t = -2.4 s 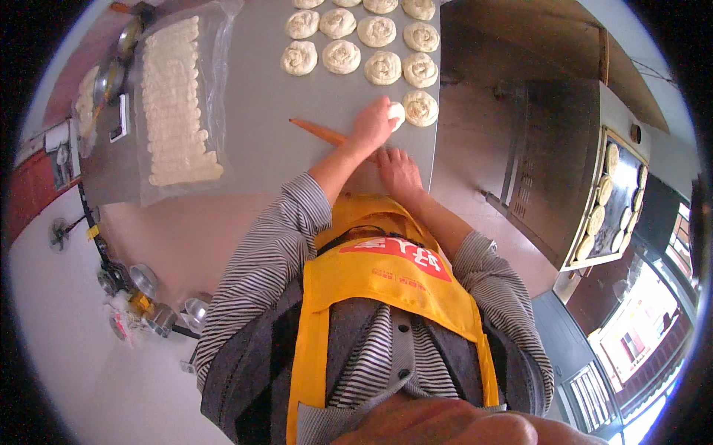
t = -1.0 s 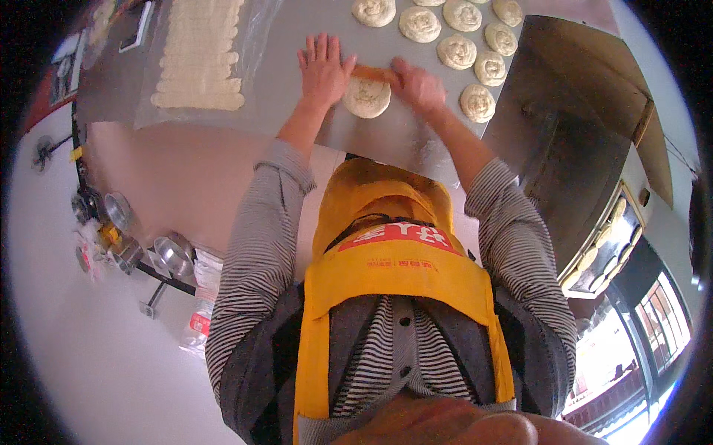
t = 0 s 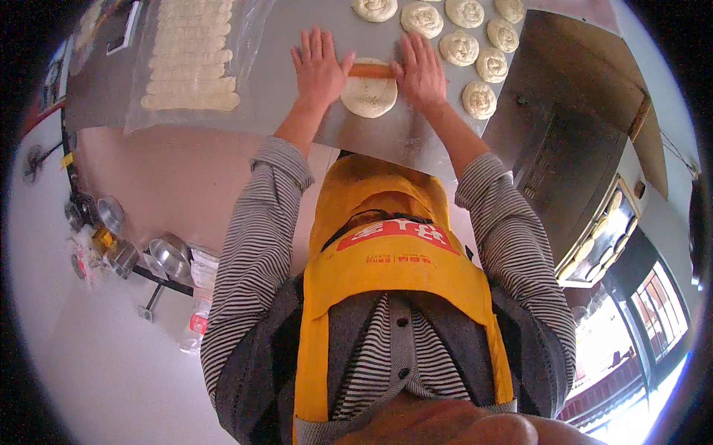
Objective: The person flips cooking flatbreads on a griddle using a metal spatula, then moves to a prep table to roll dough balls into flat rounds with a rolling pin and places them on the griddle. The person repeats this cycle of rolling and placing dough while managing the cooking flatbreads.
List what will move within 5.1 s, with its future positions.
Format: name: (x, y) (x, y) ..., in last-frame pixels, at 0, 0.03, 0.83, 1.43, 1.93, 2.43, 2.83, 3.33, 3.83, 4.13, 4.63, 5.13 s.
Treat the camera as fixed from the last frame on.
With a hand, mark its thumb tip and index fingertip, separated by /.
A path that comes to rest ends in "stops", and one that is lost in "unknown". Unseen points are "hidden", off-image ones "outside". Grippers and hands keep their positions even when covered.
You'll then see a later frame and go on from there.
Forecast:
tapered wooden rolling pin: (370, 70) (370, 77) (421, 147) (358, 78) (360, 88) (360, 86) (367, 73) (362, 105) (381, 57) (381, 54) (389, 65) (389, 65)
coiled dough round: (369, 89) (369, 90) (357, 111) (355, 103) (356, 103) (354, 101) (356, 102) (355, 101) (353, 102) (355, 104) (381, 143) (497, 190)
left hand: (350, 64)/(327, 41) (350, 66)/(328, 43) (350, 100)/(343, 95) (334, 68)/(312, 45) (340, 77)/(317, 52) (343, 67)/(322, 42) (356, 51)/(335, 25) (341, 99)/(323, 70) (334, 93)/(326, 89) (343, 108)/(336, 99) (370, 141)/(376, 135) (496, 192)/(496, 185)
right hand: (392, 70)/(402, 45) (392, 74)/(401, 48) (453, 170)/(457, 156) (380, 87)/(381, 70) (383, 96)/(389, 69) (388, 102)/(390, 84) (393, 85)/(396, 66) (387, 120)/(390, 102) (404, 83)/(410, 70) (408, 84)/(408, 74) (403, 106)/(385, 103) (496, 201)/(492, 189)

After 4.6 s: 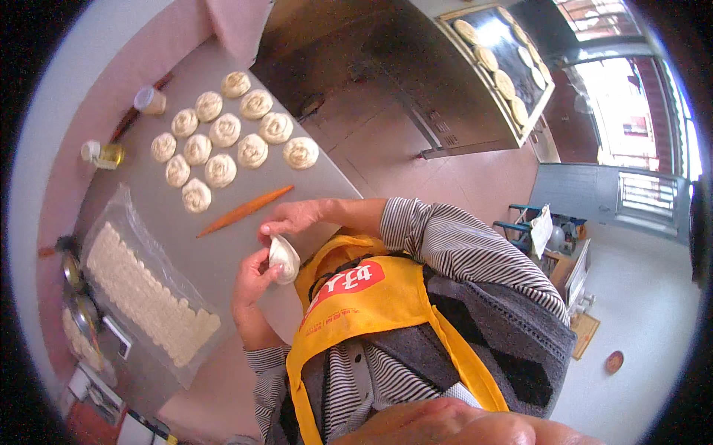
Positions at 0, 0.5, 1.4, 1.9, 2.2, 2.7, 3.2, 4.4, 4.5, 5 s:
coiled dough round: (283, 259) (372, 182) (513, 62) (505, 40) (507, 39) (506, 27) stops
coiled dough round: (301, 152) (301, 152) (301, 152) (301, 152) (301, 152) (301, 152) (296, 153) (314, 180) (312, 191) (295, 223)
left hand: (279, 264)/(280, 256) (367, 186)/(366, 180) (514, 61)/(513, 61) (495, 40)/(501, 39) (501, 39)/(504, 33) (430, 43)/(421, 41) (329, 165)/(298, 159) (313, 180)/(299, 180) (309, 189)/(295, 189) (316, 217)/(289, 207)
right hand: (263, 231)/(263, 235) (382, 185)/(372, 181) (515, 72)/(512, 70) (507, 50)/(506, 43) (506, 46)/(510, 41) (505, 53)/(501, 44) (450, 138)/(440, 131) (374, 166)/(367, 160) (368, 165)/(361, 160) (269, 193)/(259, 187)

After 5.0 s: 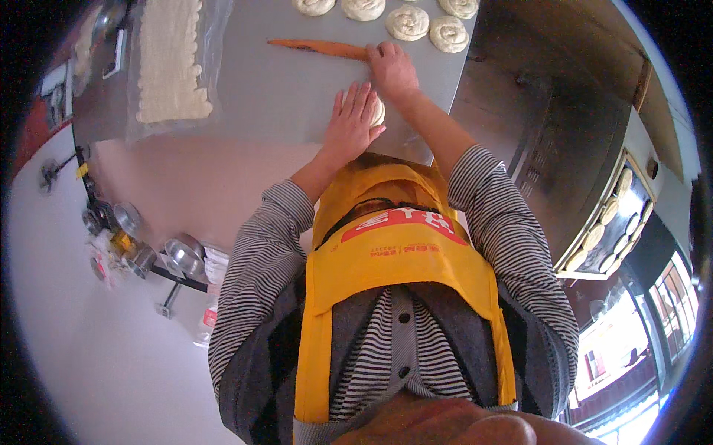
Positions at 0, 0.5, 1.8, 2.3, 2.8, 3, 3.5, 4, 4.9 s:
tapered wooden rolling pin: (336, 49) (360, 110) (364, 118) (366, 118) (415, 142) (424, 145) (372, 98) (370, 115) (383, 47)
coiled dough round: (365, 111) (355, 112) (357, 100) (361, 100) (368, 112) (371, 114) (369, 99) stops
left hand: (383, 126)/(375, 94) (339, 112)/(321, 87) (344, 112)/(325, 87) (347, 118)/(331, 91) (370, 115)/(375, 103) (356, 108)/(359, 99) (351, 99)/(337, 74) (351, 114)/(337, 86) (350, 75)/(342, 64)
right hand: (375, 65)/(374, 51) (399, 122)/(395, 103) (390, 123)/(393, 105) (394, 122)/(397, 100) (450, 161)/(449, 148) (459, 168)/(461, 154) (398, 108)/(401, 86) (397, 129)/(405, 108) (412, 74)/(417, 59)

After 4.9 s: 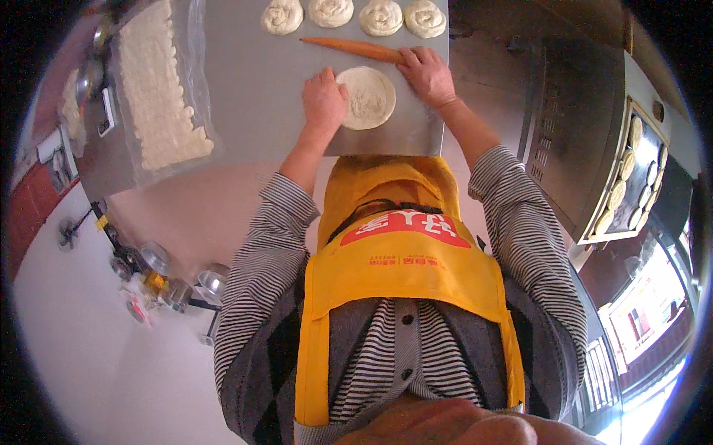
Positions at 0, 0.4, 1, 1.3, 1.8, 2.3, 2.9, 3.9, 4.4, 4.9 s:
tapered wooden rolling pin: (363, 49) (401, 55) (401, 55) (401, 55) (401, 55) (401, 55) (401, 55) (401, 55) (396, 50) (411, 87)
coiled dough round: (364, 98) (354, 101) (559, 160) (611, 167) (653, 161) (649, 145) (654, 146) (658, 151) stops
coiled dough round: (381, 17) (381, 17) (381, 17) (381, 17) (381, 17) (381, 17) (381, 17) (381, 17) (380, 22) (373, 46)
left hand: (340, 83)/(330, 73) (353, 101)/(343, 92) (561, 178)/(564, 169) (620, 180)/(618, 176) (658, 158)/(658, 160) (646, 146)/(651, 148) (651, 162)/(658, 158) (468, 98)/(453, 79) (381, 21)/(372, 7) (373, 51)/(361, 39)
right hand: (400, 67)/(401, 51) (441, 101)/(444, 86) (561, 185)/(559, 166) (611, 186)/(614, 176) (653, 169)/(653, 167) (640, 166)/(644, 165) (641, 180)/(645, 183) (558, 154)/(559, 138) (418, 83)/(414, 64) (436, 104)/(426, 89)

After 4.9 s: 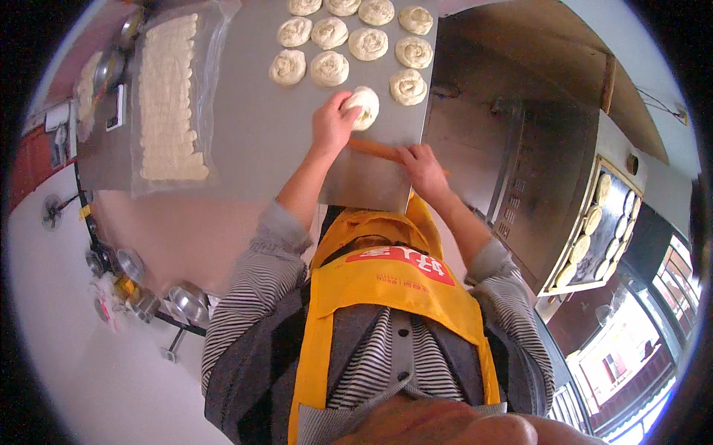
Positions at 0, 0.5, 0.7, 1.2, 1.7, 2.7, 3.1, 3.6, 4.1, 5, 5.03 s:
tapered wooden rolling pin: (384, 151) (451, 172) (456, 169) (410, 149) (346, 137) (384, 189) (409, 169) (342, 148) (339, 130) (343, 129) (343, 123)
coiled dough round: (359, 109) (350, 153) (350, 150) (345, 153) (351, 147) (355, 157) (336, 160) (342, 156) stops
left hand: (359, 113)/(351, 100) (365, 159)/(353, 136) (370, 153)/(357, 127) (350, 143)/(330, 116) (338, 135)/(319, 114) (357, 149)/(350, 135) (318, 159)/(305, 149) (326, 137)/(308, 116) (325, 121)/(303, 101) (325, 118)/(302, 98) (323, 109)/(299, 90)
right hand: (408, 166)/(401, 151) (473, 196)/(471, 180) (475, 194)/(476, 179) (425, 160)/(420, 146) (372, 136)/(378, 123) (418, 195)/(413, 181) (436, 188)/(438, 174) (366, 147)/(368, 128) (370, 137)/(369, 116) (374, 133)/(374, 111) (374, 129)/(375, 107)

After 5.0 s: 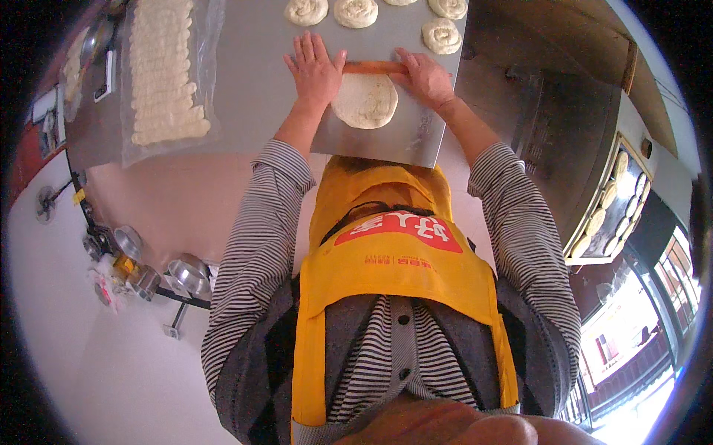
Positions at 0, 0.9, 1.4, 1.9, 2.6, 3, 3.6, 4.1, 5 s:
tapered wooden rolling pin: (371, 67) (379, 69) (378, 93) (380, 101) (410, 54) stops
coiled dough round: (364, 100) (365, 99) (367, 99) (364, 103) (364, 104) (548, 219) (594, 253) (583, 242) (593, 247)
left hand: (343, 55)/(316, 35) (353, 61)/(328, 39) (349, 84)/(328, 59) (316, 118)/(296, 101) (366, 108)/(365, 104) (539, 232)/(542, 220) (595, 247)/(595, 247) (582, 232)/(586, 238) (431, 57)/(413, 46)
right hand: (399, 78)/(401, 56) (399, 83)/(404, 60) (403, 92)/(410, 69) (412, 122)/(410, 102) (458, 127)/(462, 112) (543, 232)/(545, 206) (588, 258)/(589, 256) (576, 246)/(583, 243) (508, 200)/(509, 192)

